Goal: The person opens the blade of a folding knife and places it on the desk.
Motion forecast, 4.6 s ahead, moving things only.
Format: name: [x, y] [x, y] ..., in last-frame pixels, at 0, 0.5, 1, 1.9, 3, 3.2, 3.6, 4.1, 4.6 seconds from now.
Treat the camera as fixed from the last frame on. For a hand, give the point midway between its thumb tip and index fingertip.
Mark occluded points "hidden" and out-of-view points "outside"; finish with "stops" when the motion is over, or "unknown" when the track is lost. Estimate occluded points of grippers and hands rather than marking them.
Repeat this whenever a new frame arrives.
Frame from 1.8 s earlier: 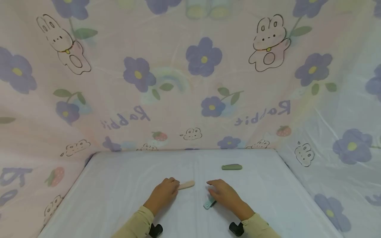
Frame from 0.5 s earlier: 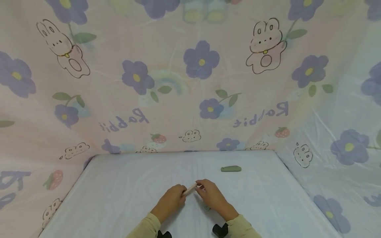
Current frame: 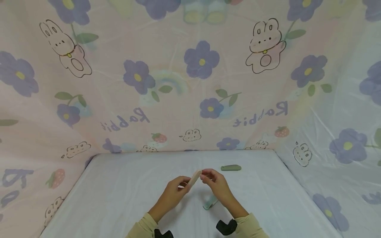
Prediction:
pink folding knife: [194, 180] [195, 182] [196, 182] [196, 185] [194, 193] stops
right hand: [202, 176] [201, 179] [200, 181] [201, 182] [199, 186] [199, 187] [202, 187] [206, 185] [209, 185]

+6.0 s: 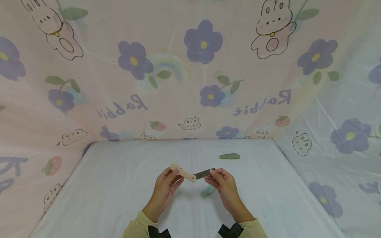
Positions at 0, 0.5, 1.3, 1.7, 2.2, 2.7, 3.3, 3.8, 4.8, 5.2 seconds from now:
pink folding knife: [192, 177] [192, 173] [190, 171] [189, 171] [190, 171] [190, 165] [188, 155] [188, 152] stops
left hand: [179, 170] [178, 168] [176, 167] [175, 168] [175, 169] [174, 165] [174, 157] [175, 153] stops
right hand: [213, 174] [213, 172] [212, 173] [211, 174] [211, 175] [210, 168] [206, 156] [205, 152] stops

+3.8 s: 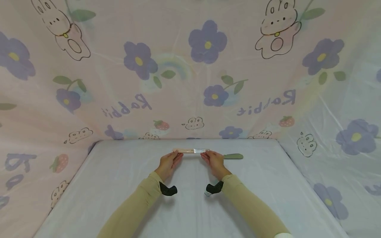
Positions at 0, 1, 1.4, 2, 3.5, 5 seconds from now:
mint blue folding knife: [208, 194] [208, 194] [208, 194] [208, 194] [208, 194] [214, 185]
left hand: [179, 152] [179, 150] [180, 151] [180, 151] [199, 155] [216, 184]
right hand: [208, 152] [205, 150] [206, 150] [206, 151] [228, 155] [227, 190]

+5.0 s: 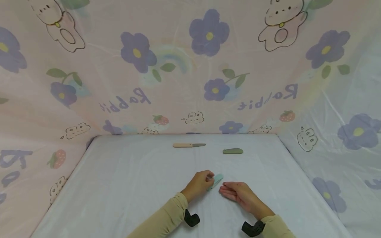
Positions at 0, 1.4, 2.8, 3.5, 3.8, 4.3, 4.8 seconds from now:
mint blue folding knife: [215, 181] [215, 183] [205, 181] stops
left hand: [216, 180] [219, 179] [207, 177] [208, 180] [208, 180] [208, 179] [205, 177]
right hand: [227, 185] [223, 182] [210, 179] [210, 180] [209, 181] [211, 181] [213, 178]

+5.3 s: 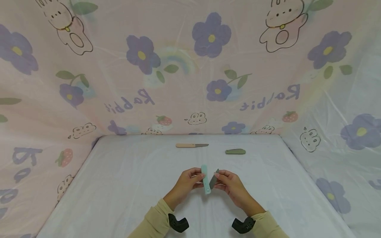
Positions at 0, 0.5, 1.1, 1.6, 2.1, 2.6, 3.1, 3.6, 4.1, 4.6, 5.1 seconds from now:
mint blue folding knife: [207, 182] [204, 181] [203, 180] [202, 179] [201, 177] [198, 175] [197, 173] [197, 172] [196, 170] [195, 166] [195, 161]
left hand: [207, 174] [203, 172] [199, 170] [195, 169] [192, 169] [188, 170] [186, 169] [185, 169] [185, 167] [185, 166] [184, 162]

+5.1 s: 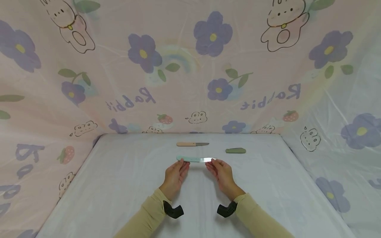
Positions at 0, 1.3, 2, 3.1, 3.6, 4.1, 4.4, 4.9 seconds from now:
mint blue folding knife: [196, 159] [192, 148] stops
left hand: [185, 161] [184, 151] [185, 150] [185, 151] [185, 150] [186, 151] [192, 151] [208, 147]
right hand: [214, 161] [208, 149] [207, 149] [208, 149] [208, 149] [208, 148] [210, 146] [238, 138]

